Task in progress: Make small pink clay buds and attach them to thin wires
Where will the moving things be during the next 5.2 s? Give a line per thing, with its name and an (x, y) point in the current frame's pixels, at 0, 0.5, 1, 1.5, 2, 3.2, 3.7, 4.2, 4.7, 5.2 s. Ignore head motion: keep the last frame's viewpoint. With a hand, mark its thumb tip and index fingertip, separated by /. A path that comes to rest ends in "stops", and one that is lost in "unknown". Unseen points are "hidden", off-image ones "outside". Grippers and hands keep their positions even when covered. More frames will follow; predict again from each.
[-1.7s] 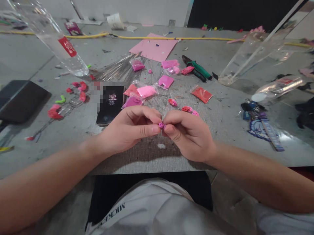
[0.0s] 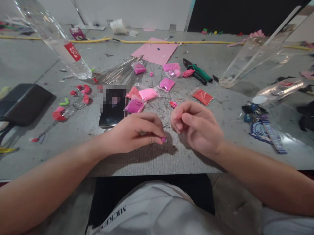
small magenta clay rosebud: (163, 140) (161, 138) (159, 137) stops
left hand: (164, 143)/(169, 144) (155, 132)/(160, 132) (156, 138)/(161, 139) (155, 139)/(158, 139) (150, 121)/(151, 121) (157, 125)/(155, 125) (152, 121)/(157, 118) (153, 123)/(155, 119) (155, 120)/(156, 119) (164, 132)/(162, 136)
right hand: (178, 115)/(177, 121) (172, 112)/(175, 118) (166, 116)/(169, 121) (166, 116)/(169, 121) (162, 121)/(161, 123) (160, 119)/(162, 120) (163, 120)/(168, 126) (161, 122)/(169, 118) (159, 122)/(157, 122) (158, 134)/(159, 133)

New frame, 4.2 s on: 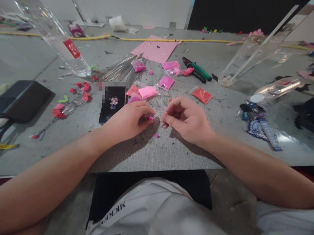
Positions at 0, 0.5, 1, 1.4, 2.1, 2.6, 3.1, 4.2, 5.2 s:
small magenta clay rosebud: (157, 136) (157, 136) (157, 136) (157, 136) (157, 136) (157, 136) (159, 136) (167, 125) (169, 137)
left hand: (153, 121)/(155, 117) (154, 117)/(156, 117) (163, 129)/(161, 133) (163, 130)/(161, 133) (160, 131)/(158, 133) (162, 123)/(161, 129) (155, 135)/(160, 139) (167, 129)/(170, 123) (170, 144)/(176, 136)
right hand: (161, 119)/(168, 116) (159, 119)/(157, 119) (157, 131)/(158, 130) (157, 134)/(156, 130) (158, 133)/(158, 120) (161, 122)/(166, 115) (165, 115)/(170, 113) (166, 131)/(166, 135) (169, 145)/(175, 152)

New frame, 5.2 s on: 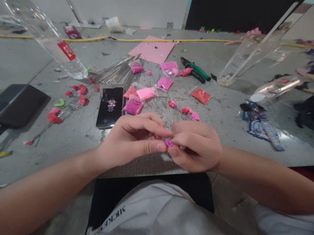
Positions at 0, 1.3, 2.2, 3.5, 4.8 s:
small magenta clay rosebud: (169, 142) (163, 134) (155, 143) stops
left hand: (170, 149)/(176, 141) (164, 138)/(164, 140) (147, 122)/(153, 126) (155, 125)/(155, 126) (163, 132)/(160, 139)
right hand: (169, 150)/(175, 157) (175, 152)/(181, 149) (168, 108)/(176, 124) (165, 113)/(168, 125) (158, 138)/(153, 132)

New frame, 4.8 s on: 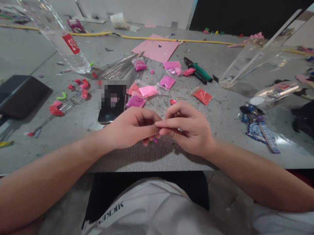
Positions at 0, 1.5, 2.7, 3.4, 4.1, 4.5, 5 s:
small magenta clay rosebud: (156, 140) hidden (156, 130) (159, 126) (166, 127) (167, 130) (166, 136)
left hand: (164, 129)/(161, 136) (156, 140)/(161, 135) (159, 137)/(155, 131) (162, 132)/(166, 129) (165, 130)/(178, 125) (170, 140)/(180, 132) (169, 137)/(180, 140)
right hand: (160, 135)/(156, 129) (173, 110)/(172, 113) (177, 119)/(173, 123) (169, 138)/(171, 140) (166, 134)/(170, 140) (166, 134)/(176, 146) (165, 143)/(178, 152)

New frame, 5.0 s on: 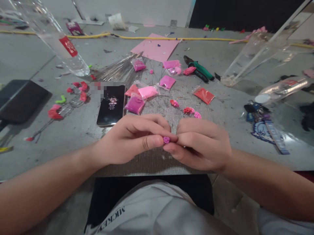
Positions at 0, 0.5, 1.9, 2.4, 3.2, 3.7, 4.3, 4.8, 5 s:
small magenta clay rosebud: (166, 140) (164, 139) (156, 144) stops
left hand: (169, 141)/(181, 145) (166, 143)/(176, 143) (161, 124)/(162, 120) (159, 125)/(156, 126) (160, 119)/(159, 123) (161, 126)/(161, 130) (159, 126)/(158, 131) (157, 138)/(158, 137) (155, 143)/(161, 145)
right hand: (165, 148)/(179, 157) (165, 149)/(180, 151) (160, 123)/(159, 124) (171, 112)/(176, 123) (161, 124)/(158, 124) (162, 127)/(158, 130) (157, 127)/(160, 123) (166, 124)/(168, 110) (166, 119)/(169, 110)

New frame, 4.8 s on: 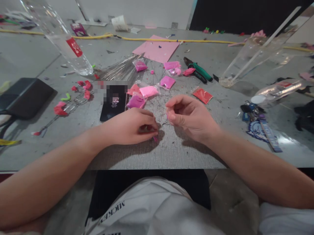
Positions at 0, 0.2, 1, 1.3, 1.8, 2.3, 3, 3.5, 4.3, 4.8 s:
small magenta clay rosebud: (156, 139) (156, 139) (166, 119) (165, 121) (165, 124) (163, 124) (166, 126) (164, 126) (162, 120) (162, 118)
left hand: (157, 134)/(157, 134) (155, 139)/(161, 142) (168, 124)/(164, 125) (165, 125)/(166, 122) (166, 132)/(167, 126) (167, 134)/(164, 130) (168, 134)/(166, 134) (166, 135)/(166, 134) (165, 133)/(166, 127) (163, 130)/(165, 122)
right hand: (165, 120)/(168, 108) (165, 115)/(169, 108) (168, 129)/(171, 130) (166, 131)/(167, 125) (165, 129)/(167, 125) (163, 130)/(166, 125) (164, 136)/(168, 130) (165, 136)/(169, 131) (164, 126)/(166, 124) (166, 126)/(164, 123)

